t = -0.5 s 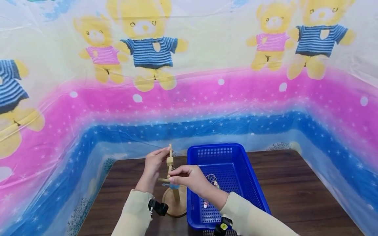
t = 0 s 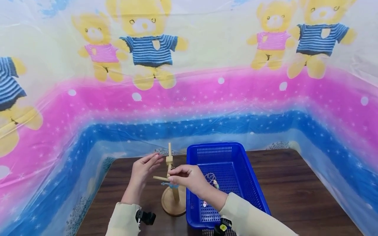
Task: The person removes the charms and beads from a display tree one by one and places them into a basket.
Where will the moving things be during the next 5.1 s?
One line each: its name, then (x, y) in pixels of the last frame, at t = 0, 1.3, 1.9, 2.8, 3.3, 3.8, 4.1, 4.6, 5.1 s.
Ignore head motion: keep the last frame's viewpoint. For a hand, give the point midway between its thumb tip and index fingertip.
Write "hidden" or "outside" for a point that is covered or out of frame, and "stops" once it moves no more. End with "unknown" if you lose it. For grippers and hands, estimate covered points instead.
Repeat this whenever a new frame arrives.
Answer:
left hand: (157, 152) (156, 173) stops
right hand: (166, 172) (166, 172) (166, 172) (172, 165) stops

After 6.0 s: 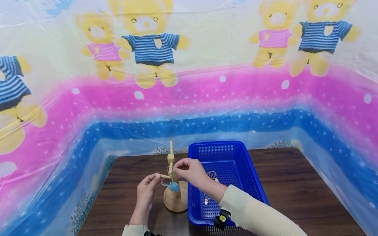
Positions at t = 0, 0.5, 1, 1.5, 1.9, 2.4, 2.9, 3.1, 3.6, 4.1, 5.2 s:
blue charm keychain: (174, 185) (173, 187) (173, 189) (173, 190) (175, 191) (183, 191) (195, 192) (199, 191) (208, 190) (211, 192) (218, 195)
right hand: (171, 168) (170, 169) (170, 171) (171, 172) (171, 173) (179, 172) (192, 174) (197, 173) (205, 173) (207, 175) (214, 180)

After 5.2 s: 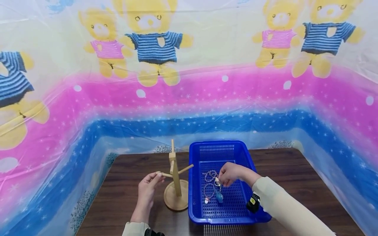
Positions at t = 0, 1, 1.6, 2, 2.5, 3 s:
right hand: (215, 179) (220, 173) (220, 171) (222, 171) (223, 174) (223, 175)

